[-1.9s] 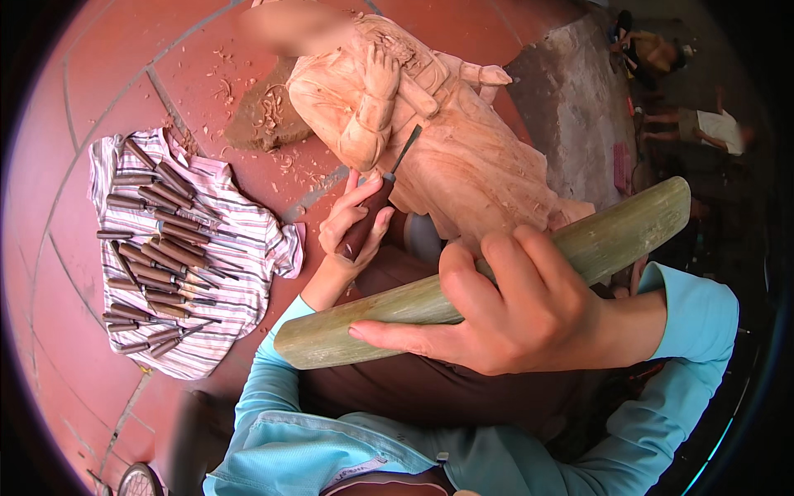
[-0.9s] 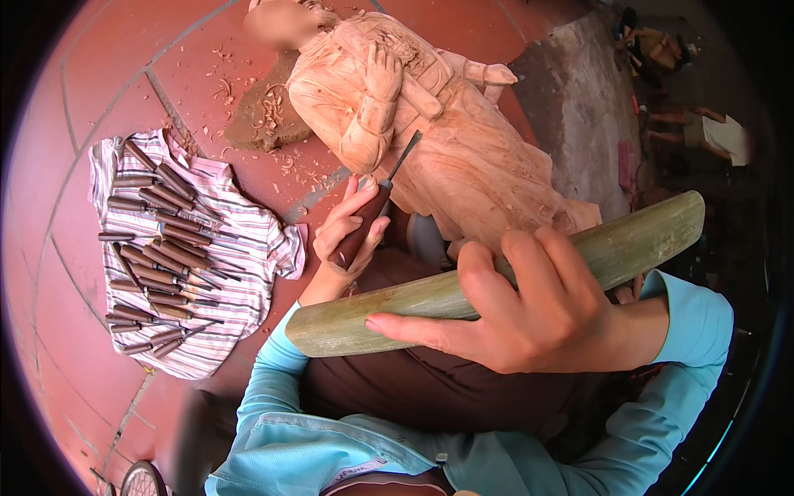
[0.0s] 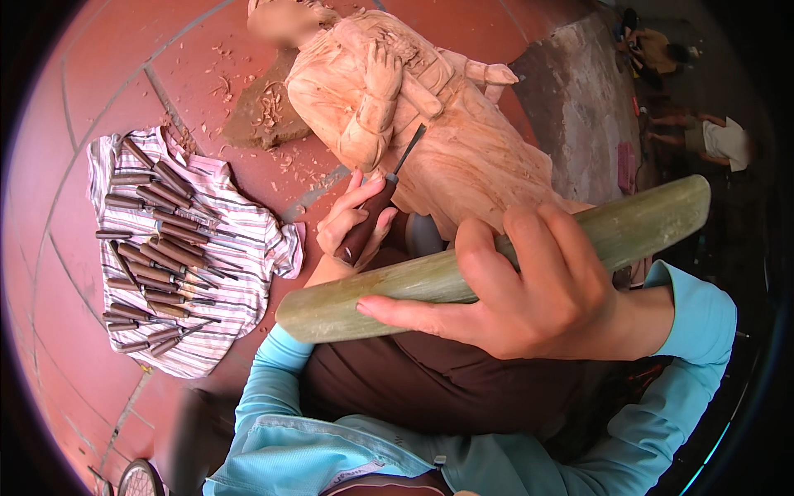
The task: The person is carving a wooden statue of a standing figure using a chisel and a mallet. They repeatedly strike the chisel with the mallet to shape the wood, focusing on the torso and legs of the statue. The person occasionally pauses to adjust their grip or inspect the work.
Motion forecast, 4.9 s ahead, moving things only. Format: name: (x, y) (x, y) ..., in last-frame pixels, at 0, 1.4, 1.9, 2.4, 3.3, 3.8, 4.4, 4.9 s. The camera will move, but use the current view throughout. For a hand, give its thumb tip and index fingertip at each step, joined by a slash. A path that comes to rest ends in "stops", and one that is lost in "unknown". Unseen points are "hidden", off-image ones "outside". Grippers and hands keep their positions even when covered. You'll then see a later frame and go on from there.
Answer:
wood-handled chisel: (382, 193) (496, 173) (494, 154) (476, 160) (449, 164) (403, 163) (388, 173) (397, 181)
long green mallet: (499, 267) (649, 178) (589, 200) (586, 214) (574, 204) (566, 224) (565, 222) (569, 215)
left hand: (393, 211)/(362, 209) (565, 199)/(535, 197) (551, 134)/(520, 148) (549, 169)/(519, 177) (481, 154)/(475, 150) (413, 183)/(424, 136) (387, 201)/(397, 161) (397, 208)/(382, 181)
right hand: (420, 282)/(373, 257) (596, 205)/(615, 184) (603, 191)/(630, 165) (600, 197)/(629, 172) (589, 214)/(612, 170) (575, 222)/(595, 185) stops

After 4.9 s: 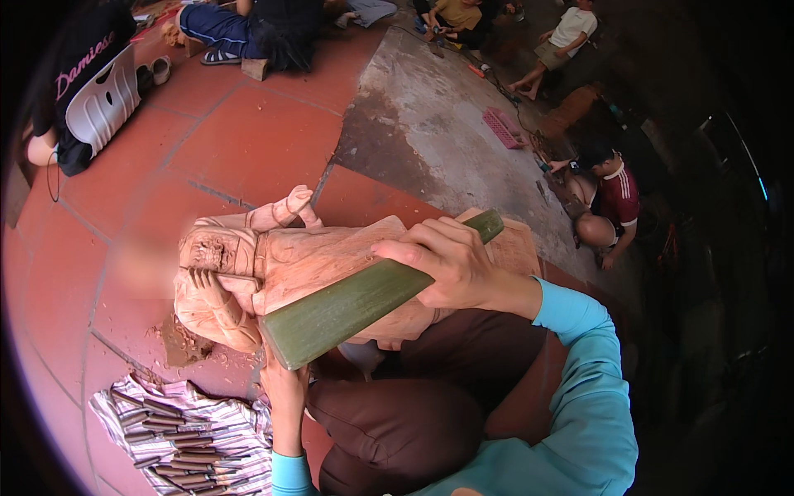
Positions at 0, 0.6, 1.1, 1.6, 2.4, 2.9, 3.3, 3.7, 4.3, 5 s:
wood-handled chisel: (285, 337) (296, 339) (275, 331) (276, 327) (309, 328) (288, 347) (285, 353) (297, 301) (278, 248) (277, 243)
long green mallet: (378, 290) (380, 278) (374, 269) (396, 234) (422, 291) (429, 351) (377, 341) (394, 239) (403, 171) (391, 172)
left hand: (306, 351)/(282, 340) (309, 336)/(292, 337) (289, 322)/(276, 331) (295, 326)/(278, 331) (359, 331)/(336, 332) (314, 322)/(303, 354) (308, 335)/(299, 362) (347, 278)/(321, 272) (303, 199)/(284, 196) (294, 197)/(278, 191)
right hand: (397, 280)/(375, 249) (394, 272)/(366, 241) (389, 269)/(376, 236) (398, 272)/(398, 217) (414, 277)/(406, 252) (398, 291)/(385, 293) (386, 282)/(349, 296) (397, 248)/(381, 222) (393, 224)/(399, 202) (401, 206)/(380, 158)

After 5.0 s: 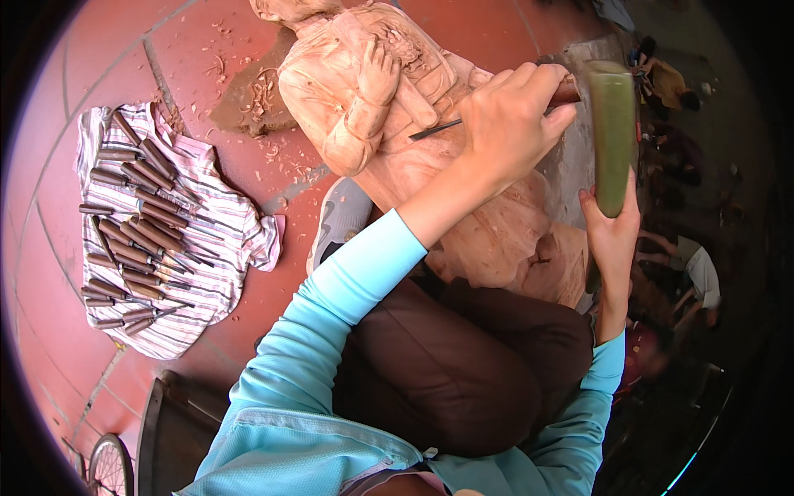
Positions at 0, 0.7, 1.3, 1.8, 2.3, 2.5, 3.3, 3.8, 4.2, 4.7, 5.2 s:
wood-handled chisel: (496, 112) (494, 115) (498, 130) (477, 133) (488, 149) (478, 147) (499, 157) (498, 156) (491, 148) (490, 151) (484, 156)
long green mallet: (610, 167) (627, 174) (630, 175) (611, 178) (657, 204) (608, 182) (637, 184) (622, 202) (575, 179) (574, 178) (567, 186)
left hand: (558, 101)/(556, 83) (557, 104)/(555, 85) (564, 140)/(570, 112) (540, 135)/(540, 107) (545, 147)/(554, 127) (534, 144)/(539, 118) (568, 173)/(553, 163) (563, 178)/(553, 165) (549, 169)/(542, 158) (544, 162)/(542, 159) (542, 168)/(534, 162)
right hand: (589, 195)/(613, 149) (591, 196)/(615, 155) (595, 201)/(624, 160) (599, 202)/(633, 160) (599, 209)/(622, 193) (597, 202)/(626, 167) (595, 207)/(623, 179) (575, 192)/(594, 183) (568, 182)/(585, 170) (573, 189)/(596, 169) (570, 193)/(595, 170)

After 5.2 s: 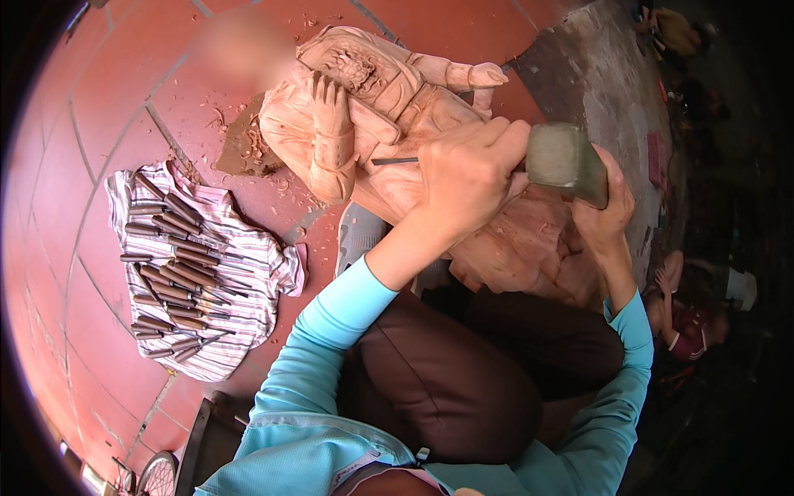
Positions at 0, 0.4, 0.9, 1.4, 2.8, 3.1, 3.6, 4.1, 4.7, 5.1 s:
wood-handled chisel: (457, 160) (478, 159) (468, 145) (460, 146) (461, 166) (455, 163) (472, 163) (466, 168) (451, 201) (443, 212)
long green mallet: (573, 170) (634, 194) (576, 167) (564, 167) (555, 182) (552, 172) (608, 178) (593, 177) (584, 249) (564, 273)
left hand: (527, 158)/(511, 154) (535, 159)/(521, 151) (504, 151)/(493, 142) (496, 150)/(492, 140) (513, 165)/(521, 150) (507, 162)/(507, 151) (538, 169)/(534, 150) (526, 170)/(513, 165) (499, 235)/(495, 224) (488, 252)/(484, 241)
right hand: (580, 176)/(600, 145) (585, 185)/(610, 157) (579, 181)/(598, 146) (574, 180)/(592, 148) (570, 185)/(584, 153) (575, 181)/(591, 151) (584, 182)/(607, 153) (580, 180)/(605, 155) (575, 184)/(596, 193) (558, 206)/(583, 228)

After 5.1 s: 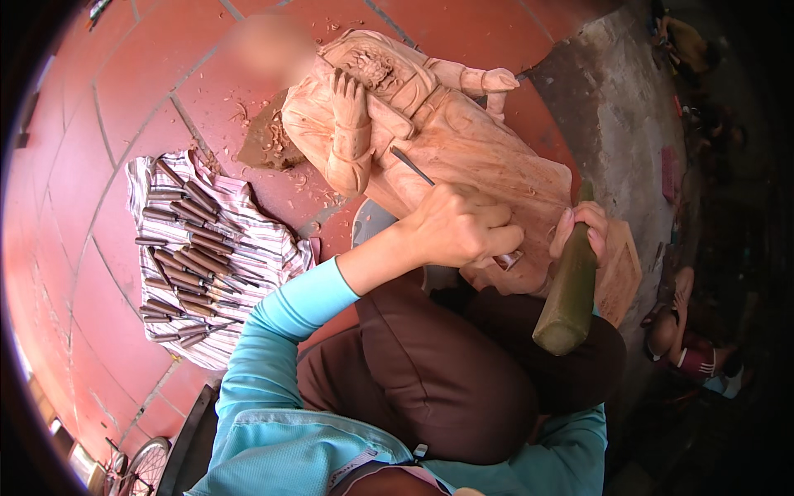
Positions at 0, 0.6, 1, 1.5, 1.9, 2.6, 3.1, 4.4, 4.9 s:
wood-handled chisel: (455, 206) (439, 213) (436, 216) (443, 222) (428, 214) (432, 216) (441, 216) (371, 130) (375, 137)
long green mallet: (572, 273) (555, 270) (539, 262) (556, 278) (556, 278) (556, 278) (552, 271) (535, 219) (539, 225)
left hand: (497, 247)/(493, 235) (475, 252)/(471, 247) (476, 256)/(465, 253) (492, 254)/(469, 258) (483, 242)/(462, 245) (482, 247)/(459, 249) (473, 257)/(473, 248) (440, 175)/(426, 93) (434, 193)/(425, 153)
right hand: (567, 207)/(590, 228) (557, 208)/(566, 229) (557, 210)/(562, 232) (566, 218)/(581, 245) (566, 224)/(584, 248) (561, 216)/(579, 244) (557, 213)/(577, 236) (540, 200)/(540, 191) (548, 203)/(556, 193)

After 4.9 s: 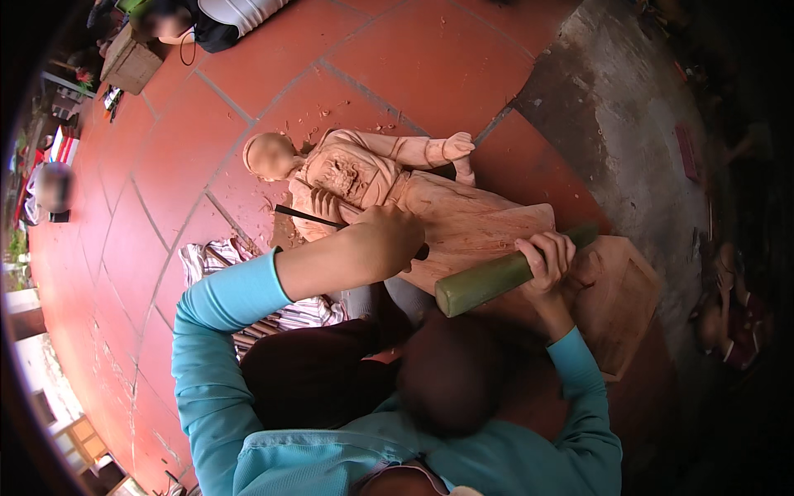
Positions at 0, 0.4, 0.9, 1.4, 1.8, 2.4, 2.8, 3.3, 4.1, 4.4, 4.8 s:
wood-handled chisel: (354, 231) (425, 116) (422, 130) (421, 128) (423, 131) (426, 141) (417, 130) (424, 135) (423, 145) stops
long green mallet: (511, 270) (527, 248) (556, 131) (551, 114) (541, 107) (540, 107) (551, 116) (549, 114) (542, 115) (549, 109) (541, 109)
left hand: (408, 265)/(397, 233) (451, 59)/(442, 72) (447, 82)/(450, 88) (441, 81)/(451, 89) (445, 85)/(453, 94) (452, 88)/(461, 97) (443, 76)/(449, 83) (455, 84)/(456, 91) (455, 92)/(462, 100) stops
right hand: (521, 246)/(521, 238) (536, 221)/(546, 209) (540, 145)/(548, 116) (516, 116)/(523, 86) (516, 113)/(500, 79) (521, 122)/(519, 83) (522, 119)/(526, 85) (523, 117)/(527, 81) (526, 128)/(524, 89) (528, 121)/(528, 81) (527, 116)/(521, 73)

